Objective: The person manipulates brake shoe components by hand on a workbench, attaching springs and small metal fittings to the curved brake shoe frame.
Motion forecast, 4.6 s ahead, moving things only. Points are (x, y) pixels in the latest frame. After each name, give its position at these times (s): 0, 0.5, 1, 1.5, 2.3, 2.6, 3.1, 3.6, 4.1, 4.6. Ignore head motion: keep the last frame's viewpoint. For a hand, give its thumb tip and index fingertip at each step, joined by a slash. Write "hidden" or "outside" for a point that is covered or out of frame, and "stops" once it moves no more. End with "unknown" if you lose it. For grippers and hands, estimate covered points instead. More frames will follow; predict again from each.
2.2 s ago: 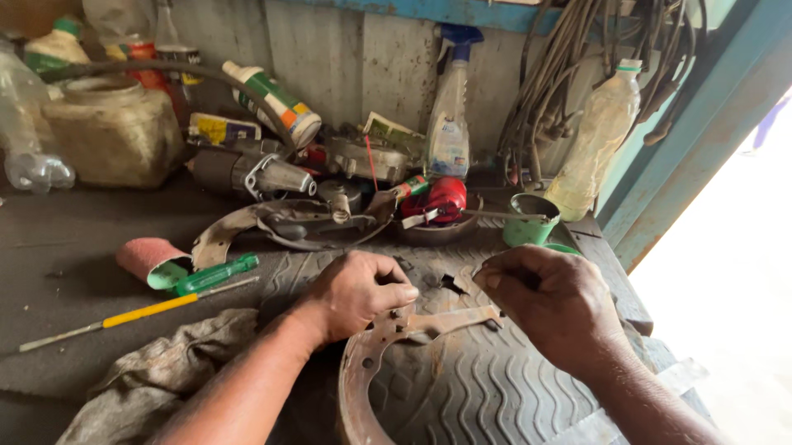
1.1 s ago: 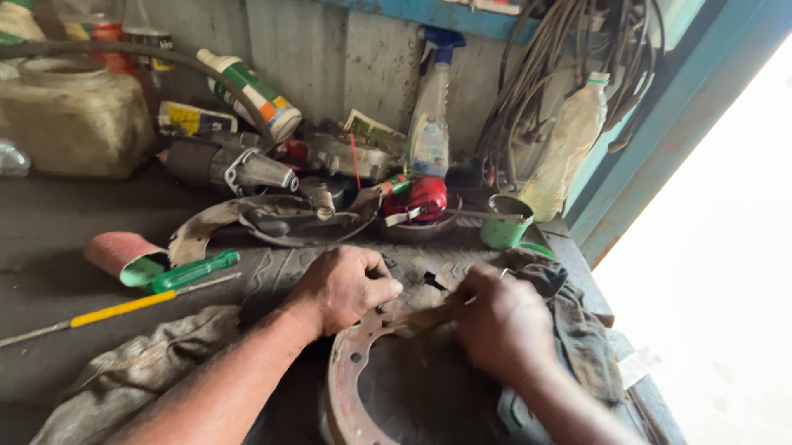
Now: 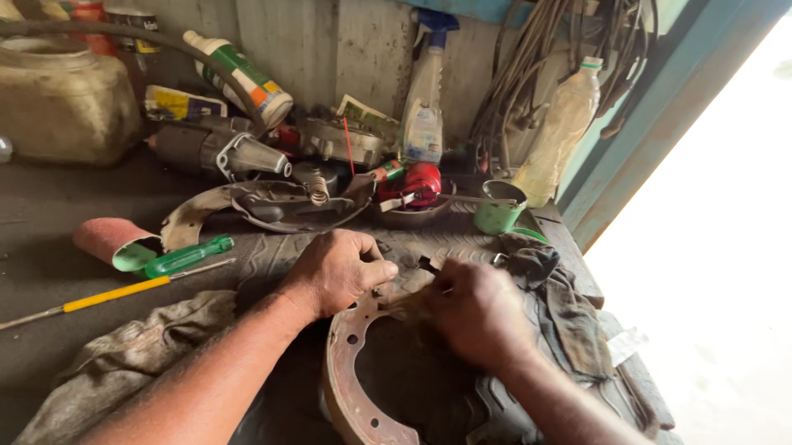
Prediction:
folded tan sandpaper piece: (415, 305) (417, 308) (428, 303) (520, 234) (462, 285) (460, 282) (453, 285) (461, 294) (503, 251) (461, 270)
right hand: (429, 293)/(443, 291) (432, 287)/(445, 285) (448, 287)/(460, 286) (545, 235)/(524, 207) (477, 305)/(464, 283) (474, 304)/(465, 293) (469, 304)/(455, 289) (474, 308)/(458, 293) (512, 257)/(505, 250) (472, 278)/(477, 285)

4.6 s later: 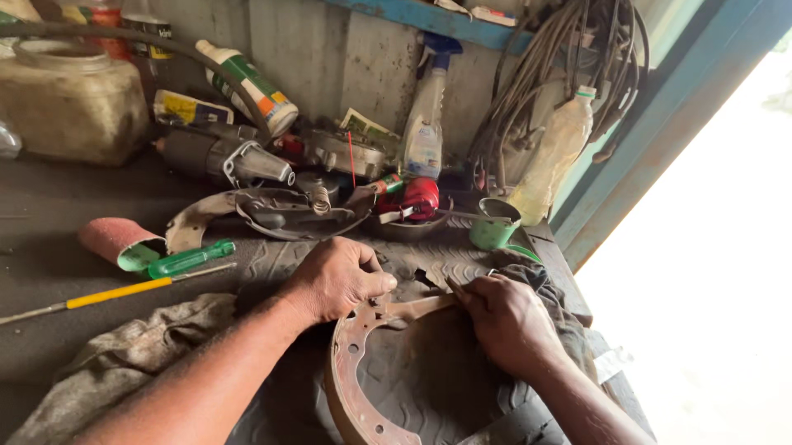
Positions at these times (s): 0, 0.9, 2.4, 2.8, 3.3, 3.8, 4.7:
rusty brake shoe with lever arm: (344, 352) (344, 361) (348, 364) (349, 362) (350, 361) (352, 365) (363, 372)
folded tan sandpaper piece: (455, 289) (470, 303) (412, 321) (388, 320) (391, 321) (422, 323) (404, 334)
right hand: (465, 297)/(471, 304) (479, 298)/(480, 289) (437, 314)/(423, 306) (416, 334)/(396, 314) (419, 341)/(397, 320) (422, 303)/(428, 290) (404, 300)/(412, 294)

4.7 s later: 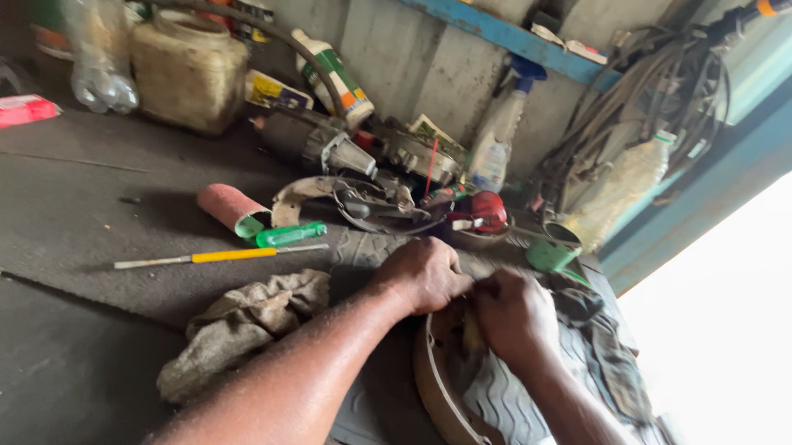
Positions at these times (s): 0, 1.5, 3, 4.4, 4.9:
rusty brake shoe with lever arm: (432, 356) (435, 353) (434, 353) (419, 346) (420, 346)
folded tan sandpaper piece: (471, 329) (469, 338) (475, 346) (491, 345) (572, 296)
right hand: (478, 297)/(482, 294) (473, 297)/(478, 294) (477, 307)/(483, 303) (497, 300)/(500, 300) (589, 273)/(589, 260)

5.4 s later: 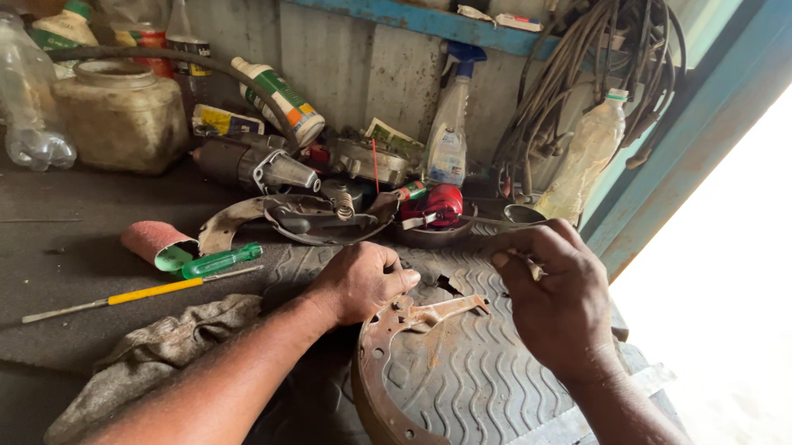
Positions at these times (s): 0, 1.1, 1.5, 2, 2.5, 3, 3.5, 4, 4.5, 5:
folded tan sandpaper piece: (532, 268) (435, 315) (426, 323) (424, 324) (422, 322) (420, 324) (425, 324) (547, 264) hidden hidden
right hand: (499, 255)/(496, 247) (459, 319)/(450, 312) (455, 326)/(444, 319) (454, 323)/(445, 316) (451, 317)/(444, 313) (445, 316)/(440, 312) (450, 319)/(445, 314) (546, 254)/(547, 251) (497, 288)/(493, 287) (491, 306)/(487, 307)

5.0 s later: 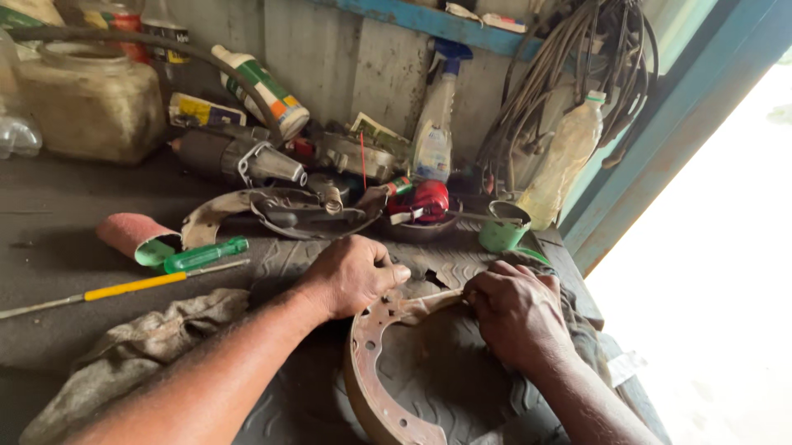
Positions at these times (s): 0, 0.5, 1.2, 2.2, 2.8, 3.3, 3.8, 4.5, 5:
dark grey rag: (579, 326) (579, 326) hidden (418, 304) (510, 323) (380, 321) (361, 354) (381, 341) (405, 301)
right hand: (476, 298)/(472, 299) (469, 300)/(468, 299) (480, 270)/(479, 254) (442, 314)/(427, 285) (401, 308)/(395, 289) (392, 320)/(385, 305) (385, 370)/(359, 351) (415, 338)/(376, 324) (439, 313)/(413, 293)

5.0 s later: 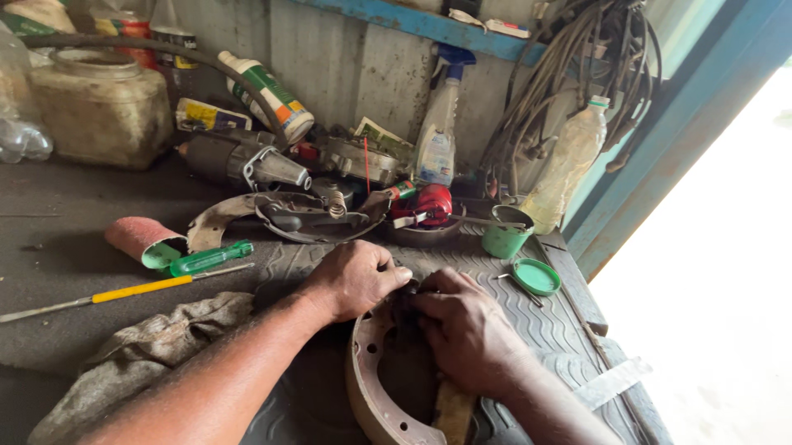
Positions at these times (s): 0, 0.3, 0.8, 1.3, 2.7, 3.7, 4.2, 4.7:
dark grey rag: (408, 309) (476, 302) (423, 313) (506, 286) (503, 300) (425, 304) (427, 303) (451, 280)
left hand: (410, 276)/(389, 283) (406, 297)/(393, 292) (405, 291)/(400, 288) (394, 273)/(394, 283) (419, 269)/(409, 295) (414, 257)/(408, 286) (413, 259)/(407, 289) (412, 260)/(399, 294)
right hand: (441, 321)/(416, 301) (494, 304)/(469, 290) (437, 322)/(431, 288) (515, 268)/(506, 267) (521, 253)/(512, 253) (425, 317)/(412, 281) (432, 329)/(421, 278) (463, 296)/(463, 283)

